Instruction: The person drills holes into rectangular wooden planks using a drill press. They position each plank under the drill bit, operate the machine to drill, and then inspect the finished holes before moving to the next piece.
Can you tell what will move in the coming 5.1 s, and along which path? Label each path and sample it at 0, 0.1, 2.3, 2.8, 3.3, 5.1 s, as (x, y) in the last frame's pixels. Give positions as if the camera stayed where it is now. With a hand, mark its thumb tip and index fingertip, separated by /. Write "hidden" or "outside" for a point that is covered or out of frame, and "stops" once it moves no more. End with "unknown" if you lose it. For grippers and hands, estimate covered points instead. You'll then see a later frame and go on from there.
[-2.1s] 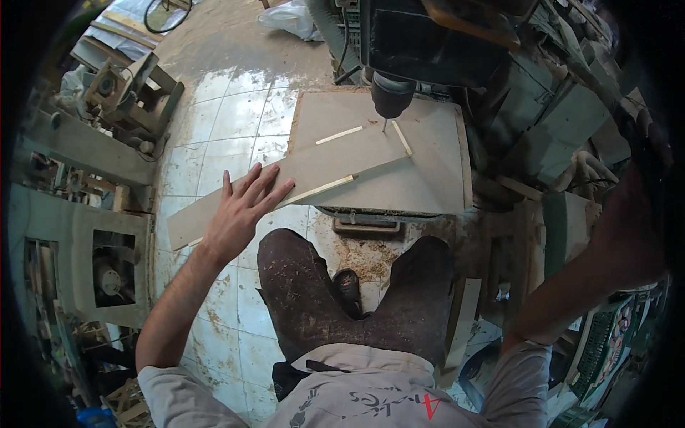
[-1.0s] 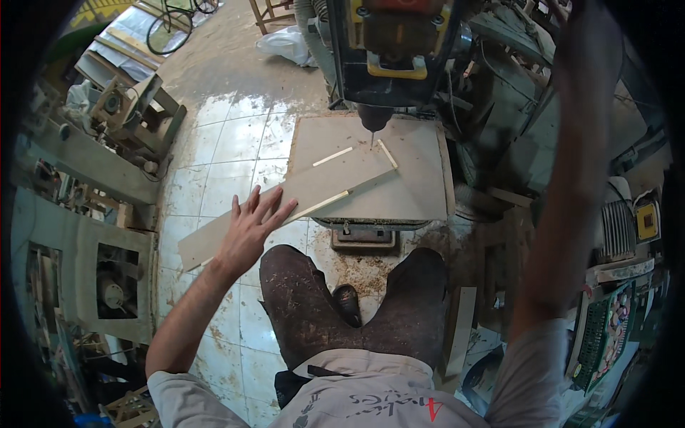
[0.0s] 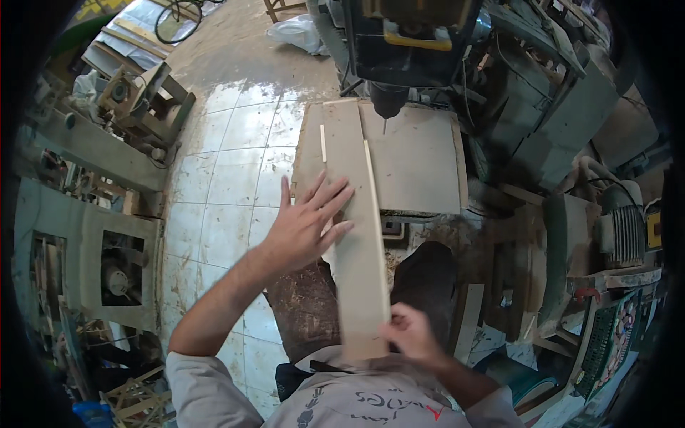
wooden drilling template with edge strips: (355, 225) (366, 219) (395, 151) (395, 152) (394, 153) (384, 133)
left hand: (350, 232)/(348, 188) (350, 224)/(351, 179) (382, 168)/(363, 131) unknown
right hand: (372, 324)/(370, 319) (405, 310)/(403, 304) unknown

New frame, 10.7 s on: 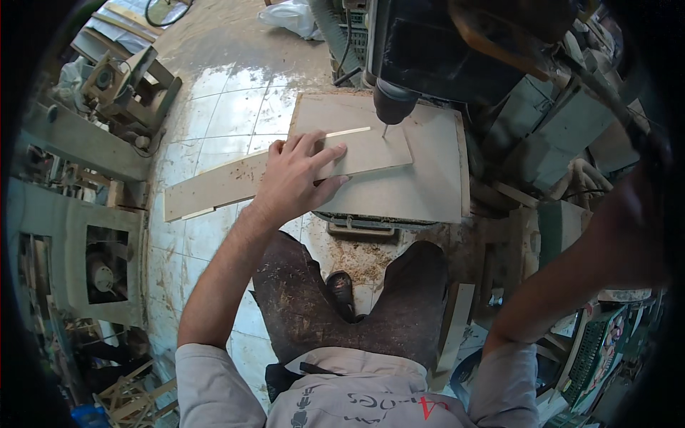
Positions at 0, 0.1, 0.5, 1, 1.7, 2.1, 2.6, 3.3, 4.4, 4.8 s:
wooden drilling template with edge strips: (287, 173) (286, 174) (286, 172) (286, 167) (405, 217) (396, 218) (296, 224) (276, 237) (251, 230) (253, 228)
rectangular wooden plank: hidden hidden hidden hidden (413, 212) (410, 201) (409, 275) (488, 358) (454, 323) (453, 324)
drill press feed lever with black grip: hidden (626, 148) (571, 169) hidden hidden hidden hidden hidden hidden hidden
left hand: (339, 181)/(340, 151) (338, 182)/(339, 152) (337, 182)/(338, 153) (344, 178)/(343, 147) (397, 250)/(395, 201) (391, 260)/(396, 205) (300, 205)/(303, 171) (242, 194)/(268, 165) (205, 198)/(232, 157) (211, 194)/(238, 152)

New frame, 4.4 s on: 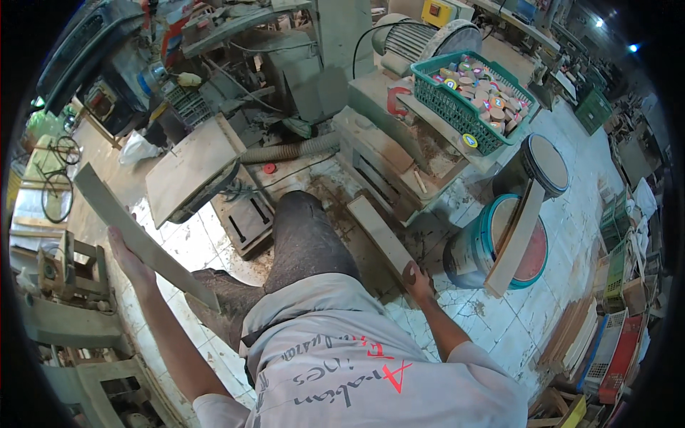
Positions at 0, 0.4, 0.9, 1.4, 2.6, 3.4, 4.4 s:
wooden drilling template with edge strips: (141, 244) (142, 243) (138, 254) (141, 252) (126, 263) (152, 258) (148, 246)
rectangular wooden plank: (517, 238) (517, 238) (517, 238) (519, 235) (377, 109) (130, 248) (127, 244)
left hand: (110, 230)/(117, 212) (111, 226)/(118, 208) (107, 229)/(118, 212) (101, 235)/(112, 218) (96, 291)/(105, 244) (122, 264)/(141, 211) (115, 255)/(134, 208)
right hand: (406, 283)/(412, 262) (403, 282)/(409, 257) (400, 274)/(414, 252) (505, 237)/(522, 234) (423, 197)/(391, 164) (203, 272)/(182, 242) (163, 262)/(152, 231)

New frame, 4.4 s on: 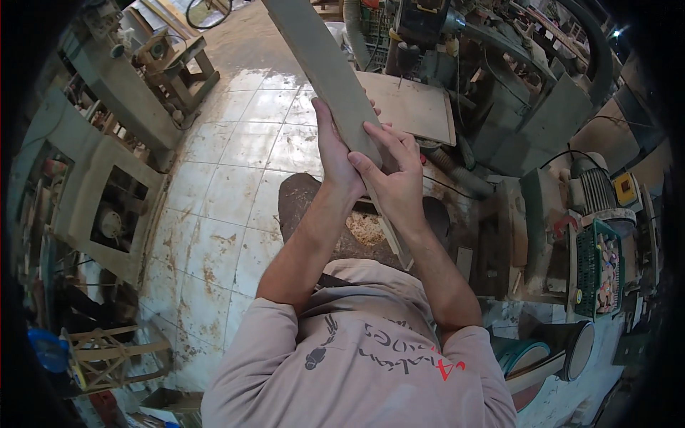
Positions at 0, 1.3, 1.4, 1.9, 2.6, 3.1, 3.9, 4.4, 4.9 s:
wooden drilling template with edge strips: (348, 134) hidden hidden hidden hidden hidden hidden (292, 174) (307, 186)
rectangular wooden plank: (348, 116) (273, 114) (291, 196) (367, 169) (345, 162) (344, 162) (305, 155) (286, 180) (315, 185)
left hand: (305, 104)/(361, 92) (321, 145)/(306, 90) (358, 197)/(307, 117) (355, 226)/(350, 184) (328, 131)/(320, 107) (331, 141)/(326, 104) (275, 129)/(284, 92) (212, 132)/(226, 103) (255, 140)/(268, 128)
right hand: (351, 162)/(366, 129) (365, 181)/(360, 167) (371, 172)/(335, 182) (383, 168)/(371, 147) (365, 223)/(375, 169) (381, 213)/(376, 198) (386, 236)/(389, 228) (375, 268)/(377, 247) (361, 264)/(392, 192)

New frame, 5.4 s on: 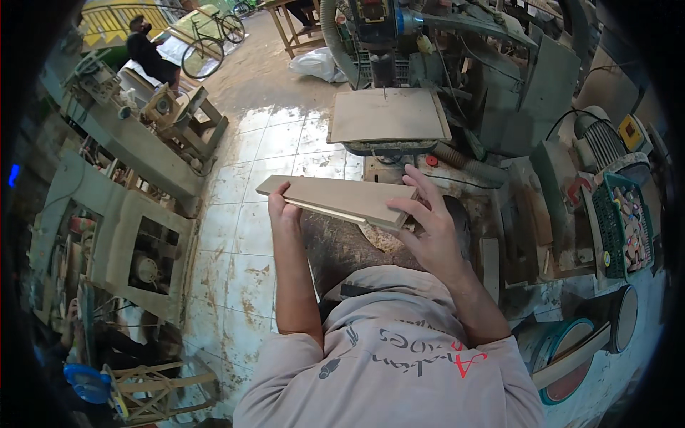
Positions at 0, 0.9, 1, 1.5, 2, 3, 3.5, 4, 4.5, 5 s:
wooden drilling template with edge strips: (330, 212) (312, 219) (306, 217) (297, 211) hidden hidden (333, 193) (319, 177) (334, 160) (340, 159)
rectangular wooden plank: (337, 199) (317, 204) (310, 204) (301, 199) (304, 210) (313, 186) (347, 186) (329, 170) (342, 157) (348, 157)
left hand: (284, 181)/(291, 177) (274, 186)/(282, 178) (268, 186)/(274, 176) (253, 182)/(258, 165) (251, 182)/(259, 156) (244, 180)/(226, 152) (309, 186)/(284, 147) (335, 162)/(316, 126) (353, 116)/(343, 65) (359, 111)/(345, 70)
right hand: (391, 229)/(392, 199) (383, 261)/(386, 224) (383, 256)/(389, 218) (388, 249)/(390, 220) (408, 264)/(402, 238) (436, 215)/(432, 201) (422, 219)/(424, 202) (375, 204)/(372, 153) (351, 70)/(320, 39) (354, 77)/(333, 47)

